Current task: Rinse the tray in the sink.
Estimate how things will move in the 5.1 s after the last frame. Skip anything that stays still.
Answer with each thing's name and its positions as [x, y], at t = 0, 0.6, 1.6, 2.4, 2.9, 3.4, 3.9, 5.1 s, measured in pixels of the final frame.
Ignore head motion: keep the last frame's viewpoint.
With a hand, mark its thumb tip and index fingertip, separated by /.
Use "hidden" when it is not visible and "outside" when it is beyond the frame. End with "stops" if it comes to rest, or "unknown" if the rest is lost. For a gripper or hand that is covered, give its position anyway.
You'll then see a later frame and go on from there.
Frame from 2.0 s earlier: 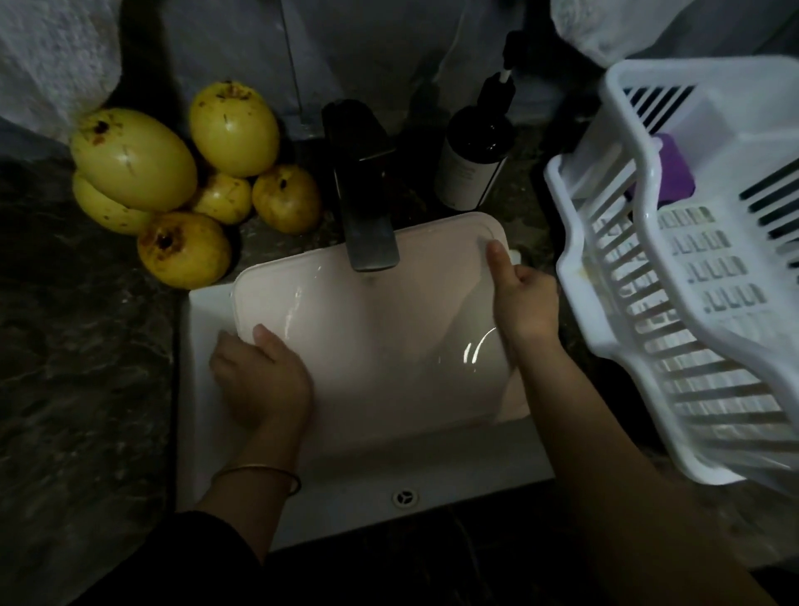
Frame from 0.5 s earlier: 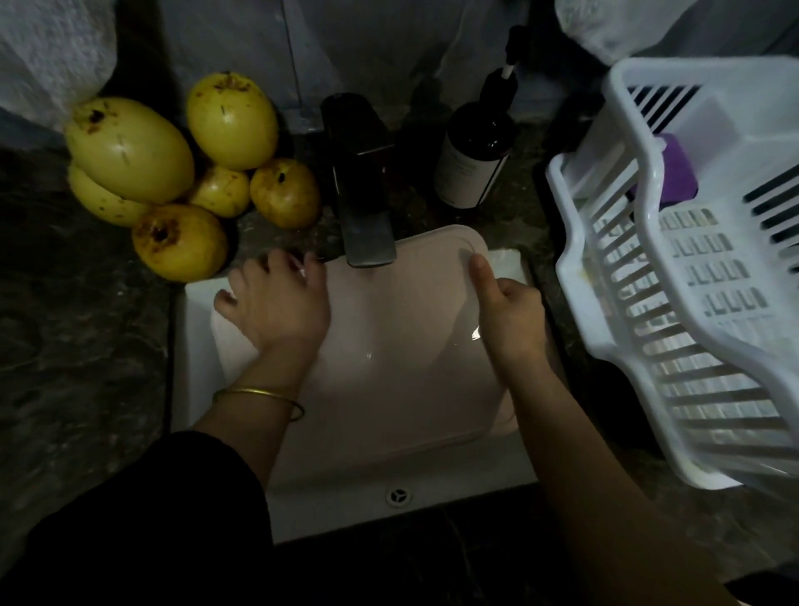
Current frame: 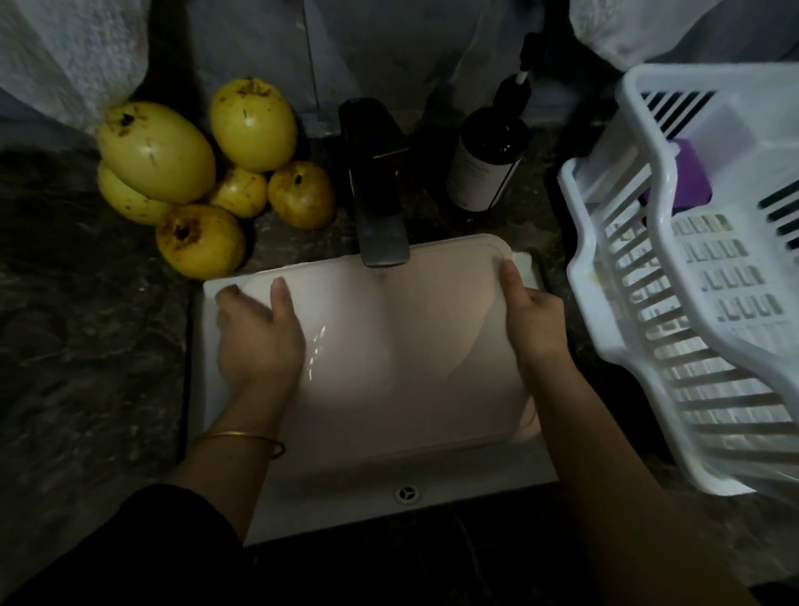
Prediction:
pale pink tray: [390, 356] [387, 367] [376, 369] [369, 321] [388, 317] [387, 342] [385, 357] [366, 393]
left hand: [275, 282]/[235, 289] [294, 370]/[312, 373] [279, 359]/[297, 371] [253, 323]/[305, 366] [286, 339]/[317, 371] [286, 342]/[297, 351] [282, 375]/[303, 376] [239, 426]/[270, 418]
right hand: [504, 259]/[508, 312] [476, 289]/[492, 270] [404, 417]/[389, 382] [379, 270]/[414, 272] [406, 279]/[406, 266] [408, 347]/[396, 331] [325, 373]/[336, 366] [414, 231]/[390, 159]

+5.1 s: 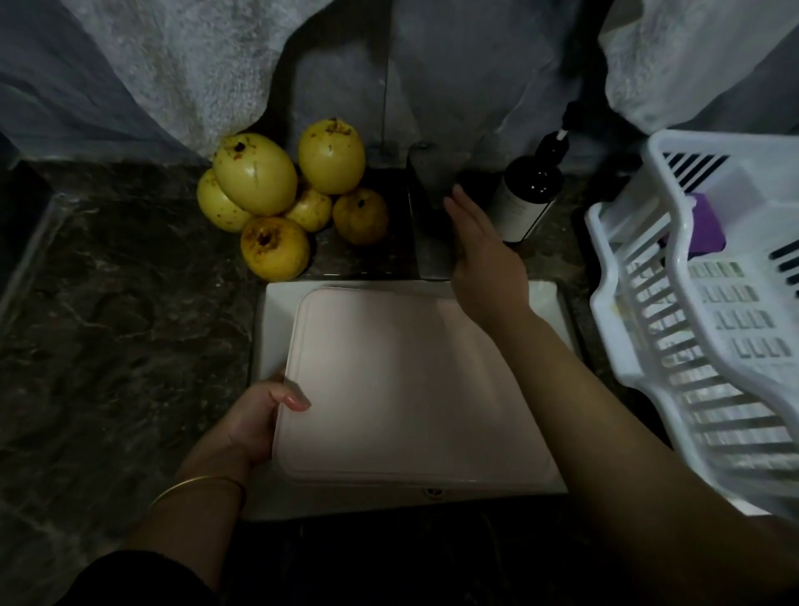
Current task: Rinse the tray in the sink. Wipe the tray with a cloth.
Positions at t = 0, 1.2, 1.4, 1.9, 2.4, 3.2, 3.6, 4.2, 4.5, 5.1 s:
pale pink tray: [415, 387] [404, 369] [402, 366] [403, 343] [411, 346] [412, 389] [426, 389] [441, 360] [448, 353] [470, 343]
purple cloth: [705, 227] [705, 227] [705, 227] [705, 227] [705, 227] [705, 227] [705, 227] [692, 233] [686, 236] [678, 211]
left hand: [308, 404]/[331, 401] [266, 335]/[296, 348] [273, 346]/[304, 357] [268, 335]/[297, 326] [270, 341]/[297, 353] [292, 409]/[316, 393] [327, 340]/[342, 346] [338, 312]/[355, 331] [350, 307]/[364, 327] [373, 294]/[390, 315]
right hand: [463, 254]/[449, 192] [557, 303]/[547, 316] [566, 303]/[542, 300] [563, 290]/[533, 293] [552, 293]/[541, 299] [510, 337]/[511, 333] [520, 337]/[530, 310] [705, 136]/[702, 121] [710, 170]/[688, 169] [680, 222]/[687, 215]

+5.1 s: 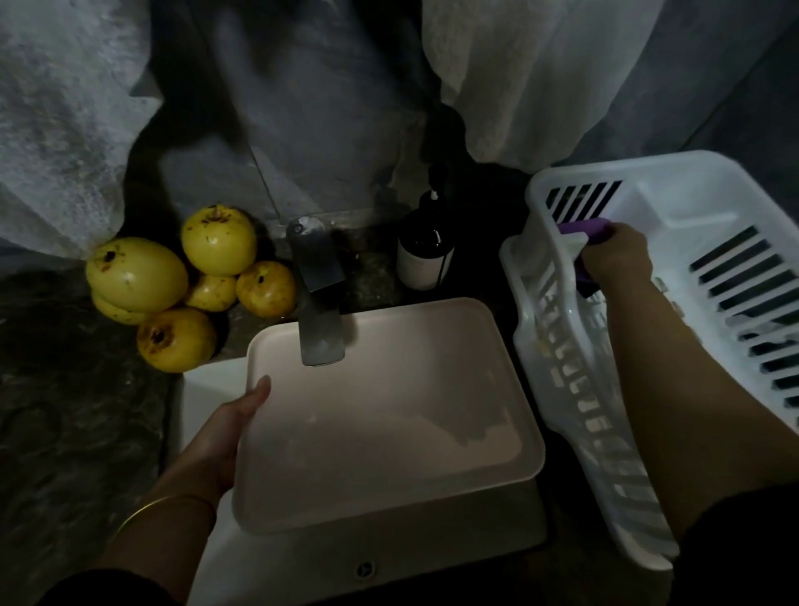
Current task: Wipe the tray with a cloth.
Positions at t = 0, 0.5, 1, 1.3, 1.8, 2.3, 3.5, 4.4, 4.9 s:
pale pink tray: [385, 410] [384, 407] [366, 450] [344, 485] [314, 496] [328, 487] [317, 471] [320, 478] [326, 469]
purple cloth: [587, 237] [592, 190] [431, 323] [262, 457] [297, 456] [316, 421] [370, 396] [391, 416] [225, 546]
left hand: [274, 378]/[297, 393] [271, 376]/[294, 389] [248, 411]/[272, 430] [221, 450]/[254, 459] [176, 471]/[223, 488] [181, 460]/[230, 471] [193, 438]/[235, 446] [195, 442]/[239, 449] [193, 430]/[247, 451]
right hand: [585, 252]/[595, 242] [610, 182]/[643, 185] [441, 327]/[472, 300] [298, 470]/[293, 399] [266, 535]/[270, 472] [278, 429]/[295, 378] [347, 407]/[377, 380] [336, 441]/[399, 386] [206, 602]/[181, 546]

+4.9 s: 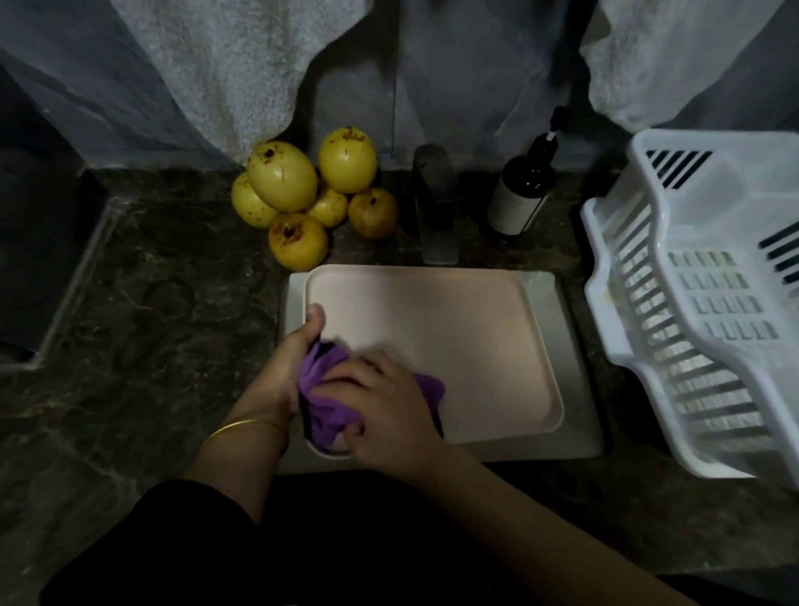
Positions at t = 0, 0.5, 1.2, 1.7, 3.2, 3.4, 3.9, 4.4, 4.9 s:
pale pink tray: [427, 356] [430, 357] [415, 355] [421, 357] [434, 355] [429, 360] [418, 368] [426, 367] [399, 356]
purple cloth: [350, 394] [410, 419] [400, 319] [451, 305] [392, 344] [392, 341] [496, 291] [360, 320] [482, 312]
left hand: [324, 305]/[361, 332] [320, 315]/[349, 334] [304, 308]/[331, 325] [314, 311]/[340, 326] [322, 307]/[353, 324] [320, 318]/[349, 335] [318, 316]/[338, 333] [313, 303]/[345, 323] [297, 308]/[323, 329]
right hand: [344, 423]/[317, 386] [413, 426]/[393, 432] [400, 337]/[393, 309] [425, 309]/[436, 270] [385, 351]/[393, 328] [382, 366]/[390, 338] [510, 282]/[520, 269] [350, 339]/[341, 298] [492, 303]/[492, 280]

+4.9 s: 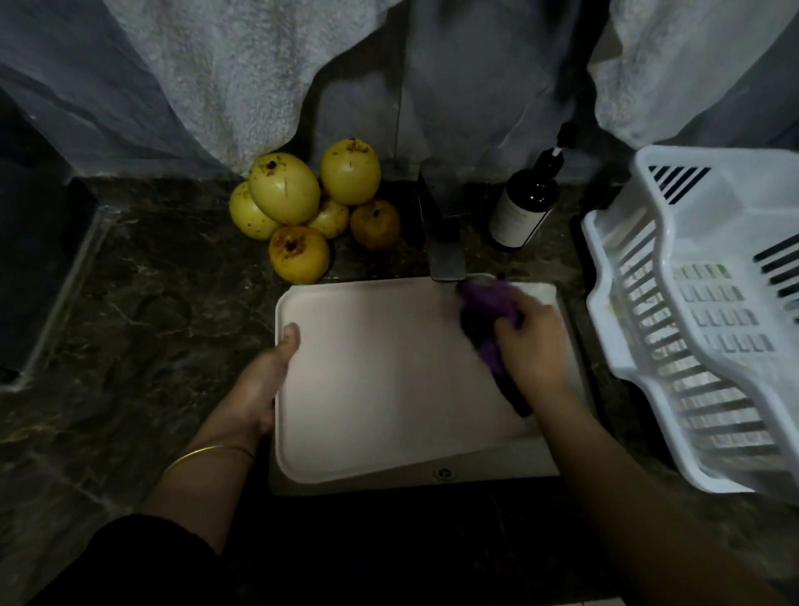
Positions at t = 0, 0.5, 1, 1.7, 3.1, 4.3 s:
pale pink tray: [406, 372] [417, 383] [429, 374] [429, 319] [437, 344] [464, 358]
purple cloth: [489, 327] [573, 380] [574, 423] [568, 402] [518, 272] [357, 258]
left hand: [301, 324]/[327, 345] [301, 329]/[327, 352] [306, 361]/[321, 371] [271, 248]/[335, 262] [330, 328]/[361, 287] [353, 328]/[390, 314]
right hand: [500, 319]/[499, 295] [542, 328]/[521, 345] [534, 343]/[540, 297] [533, 327]/[535, 357] [476, 253]/[502, 215] [319, 256]/[306, 221]

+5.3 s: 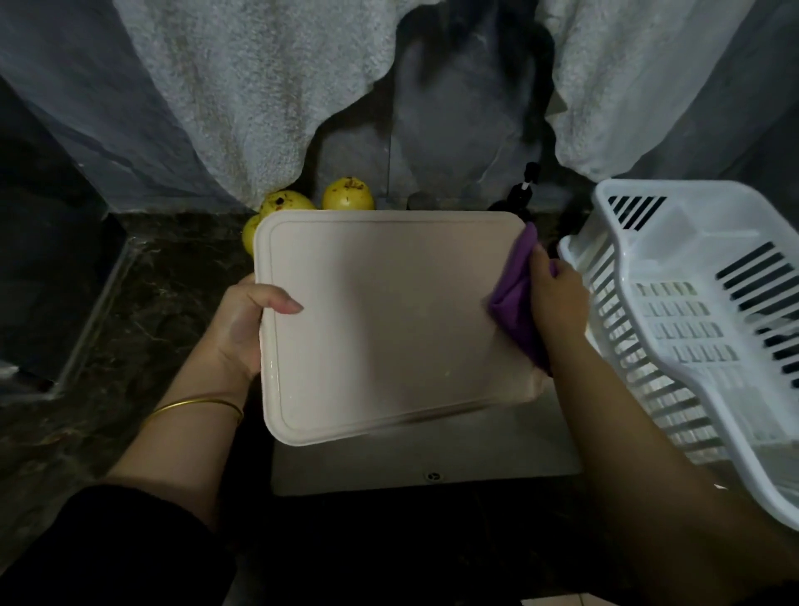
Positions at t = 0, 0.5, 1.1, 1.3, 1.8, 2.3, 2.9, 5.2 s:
pale pink tray: [399, 320] [391, 283] [418, 244] [402, 279] [411, 373] [415, 351] [401, 337] [411, 405]
purple cloth: [519, 300] [520, 312] [504, 300] [507, 297] [484, 326] [428, 281] [503, 271] [503, 361]
left hand: [301, 311]/[325, 271] [299, 312]/[324, 276] [316, 330]/[342, 313] [234, 290]/[267, 288] [334, 362]/[368, 331] [334, 344]/[360, 306] [314, 338]/[341, 296] [297, 394]/[318, 396]
right hand: [541, 244]/[532, 275] [557, 268]/[544, 282] [484, 265]/[496, 248] [472, 286]/[479, 251] [445, 331]/[422, 303] [402, 282]/[404, 244] [499, 249]/[528, 229] [496, 317]/[483, 333]

